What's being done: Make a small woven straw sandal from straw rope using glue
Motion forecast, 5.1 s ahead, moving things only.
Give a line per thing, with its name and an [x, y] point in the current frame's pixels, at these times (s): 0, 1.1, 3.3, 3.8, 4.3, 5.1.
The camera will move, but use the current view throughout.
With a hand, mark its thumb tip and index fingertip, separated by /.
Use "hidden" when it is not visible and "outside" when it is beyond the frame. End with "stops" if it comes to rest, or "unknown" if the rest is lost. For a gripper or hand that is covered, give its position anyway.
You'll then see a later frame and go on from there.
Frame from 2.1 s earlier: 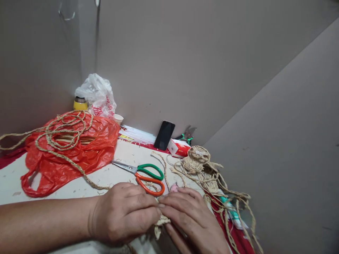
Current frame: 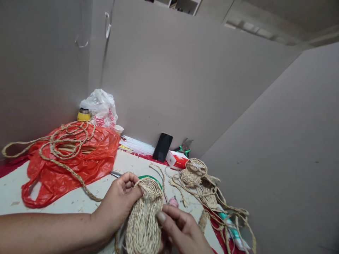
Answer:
small woven straw sandal: [144, 219] [146, 217] [140, 205] [141, 205] [142, 206] [142, 208]
left hand: [147, 188]/[139, 187] [155, 199]/[153, 189] [148, 191]/[149, 193] [148, 193]/[148, 192] [149, 195]/[145, 194] [148, 191]/[145, 196]
right hand: [156, 211]/[156, 225] [153, 216]/[156, 238] [305, 211]/[322, 202] unknown

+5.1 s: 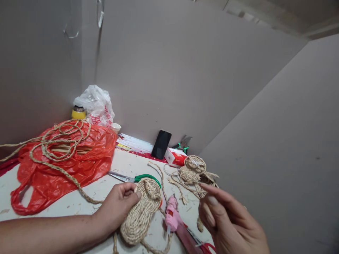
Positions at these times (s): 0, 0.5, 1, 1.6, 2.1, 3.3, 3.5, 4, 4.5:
small woven straw sandal: [141, 211] [143, 219] [140, 202] [136, 190] [132, 184] [137, 203] [137, 205] [134, 195] [134, 195]
frayed straw rope scrap: hidden hidden hidden hidden [187, 181] [168, 206] [167, 204] [187, 182] [188, 183]
left hand: [147, 193]/[143, 198] [150, 203]/[147, 201] [142, 187]/[139, 189] [138, 179]/[133, 181] [134, 174]/[130, 175] [140, 190]/[138, 185] [140, 190]/[138, 186] [138, 180]/[134, 178] [137, 182]/[133, 179]
right hand: [207, 195]/[200, 186] [160, 225]/[149, 200] [209, 205]/[199, 194] [188, 185]/[187, 191] [185, 174]/[187, 181] [170, 197]/[173, 199] [171, 196]/[175, 198] [190, 184]/[188, 186] [196, 187]/[187, 176]

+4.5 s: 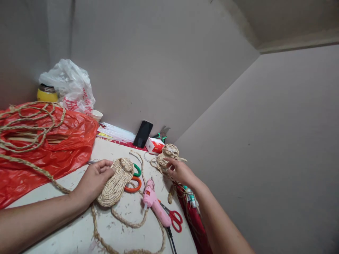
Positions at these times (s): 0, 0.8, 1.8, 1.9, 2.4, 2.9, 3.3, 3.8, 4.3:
small woven straw sandal: [115, 183] [116, 183] [116, 184] [116, 184] [115, 182] [114, 177] [111, 169] [113, 173] [115, 184]
short thin straw rope piece: [142, 164] [142, 164] [142, 164] [142, 164] [142, 164] [138, 160] [146, 162] [158, 176] [123, 175]
thick braided straw rope length: [171, 193] [175, 185] [184, 169] [182, 167] [175, 172] [176, 164] hidden hidden hidden
left hand: [119, 170]/[115, 168] [119, 171]/[115, 168] [121, 171]/[116, 168] [120, 170]/[116, 169] [120, 169]/[115, 167] [116, 164]/[112, 162] [113, 158]/[108, 156] [115, 160]/[112, 159] [118, 173]/[118, 170]
right hand: [169, 170]/[163, 162] [176, 186]/[176, 183] [185, 167]/[182, 164] [183, 167]/[180, 163] [172, 156]/[171, 155] [134, 152]/[135, 149] [150, 144]/[152, 147] [164, 145]/[161, 146] [130, 174]/[128, 180]

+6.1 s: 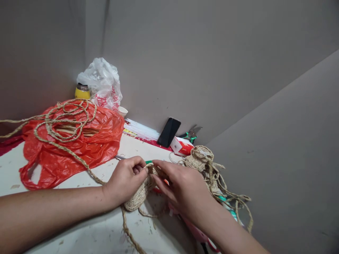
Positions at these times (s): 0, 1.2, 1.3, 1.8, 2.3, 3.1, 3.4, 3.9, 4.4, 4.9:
small woven straw sandal: [140, 190] [148, 185] [148, 186] [148, 190] [149, 192] [150, 193] [150, 193] [149, 193] [144, 188] [156, 199]
short thin straw rope piece: [150, 168] [175, 184] [174, 184] [174, 189] [173, 190] [172, 190] [173, 191] [172, 190] [170, 198] [165, 197]
left hand: [148, 170]/[149, 174] [152, 163]/[145, 163] [152, 163]/[145, 164] [152, 165]/[146, 167] [154, 168]/[147, 168] [154, 168]/[146, 170] [154, 169]/[146, 170] [153, 168]/[146, 169] [149, 166]/[146, 170] [158, 196]/[162, 201]
right hand: [156, 176]/[152, 170] [170, 182]/[167, 186] [168, 181]/[167, 187] [169, 186]/[168, 181] [167, 185]/[166, 185] [168, 186]/[168, 182] [170, 186]/[170, 170] [171, 185]/[171, 169] [181, 183]/[181, 169] [172, 199]/[164, 195]

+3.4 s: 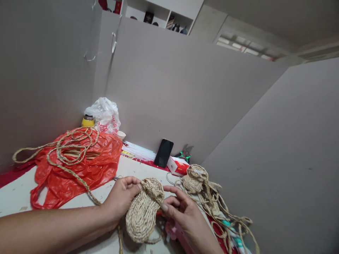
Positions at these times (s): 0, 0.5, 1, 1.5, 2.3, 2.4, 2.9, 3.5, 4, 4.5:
small woven straw sandal: [144, 210] [144, 210] [139, 206] [150, 216] [146, 226] [143, 229] [141, 238] [142, 232] stops
short thin straw rope piece: [157, 200] [157, 200] [156, 206] [151, 209] [163, 223] [163, 211] [164, 216] [159, 208] [158, 210] [158, 211]
left hand: [147, 186]/[141, 188] [146, 186]/[142, 188] [144, 184]/[142, 188] [152, 213]/[156, 219] [155, 207]/[151, 204] [155, 209]/[152, 207] [153, 219]/[154, 218] [165, 212]/[157, 208] [158, 212]/[156, 208] [162, 212]/[158, 212]
right hand: [162, 203]/[163, 189] [163, 203]/[164, 188] [172, 200]/[172, 187] [163, 215]/[156, 210] [171, 224]/[165, 222] [171, 218]/[165, 217] [161, 215]/[160, 221] [160, 210]/[159, 215] [163, 213]/[158, 216] [161, 213]/[158, 214]

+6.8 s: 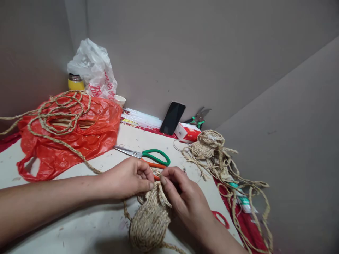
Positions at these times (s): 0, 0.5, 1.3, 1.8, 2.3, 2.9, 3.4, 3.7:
small woven straw sandal: [151, 217] [149, 226] [155, 211] [154, 197] stops
short thin straw rope piece: [163, 194] [159, 200] [158, 189] [149, 183] [150, 183] [150, 181] [153, 177] [152, 177]
left hand: [154, 186]/[154, 186] [144, 195]/[149, 196] [147, 187]/[150, 186] [147, 182]/[149, 182] [148, 185]/[149, 184] [151, 181]/[149, 182] [153, 181]/[152, 172] [150, 183]/[152, 173]
right hand: [163, 179]/[162, 183] [159, 185]/[157, 189] [179, 186]/[175, 185] [155, 187]/[152, 191] [155, 188]/[150, 190] [155, 187]/[149, 186] [158, 182]/[155, 186] [157, 183]/[154, 184]

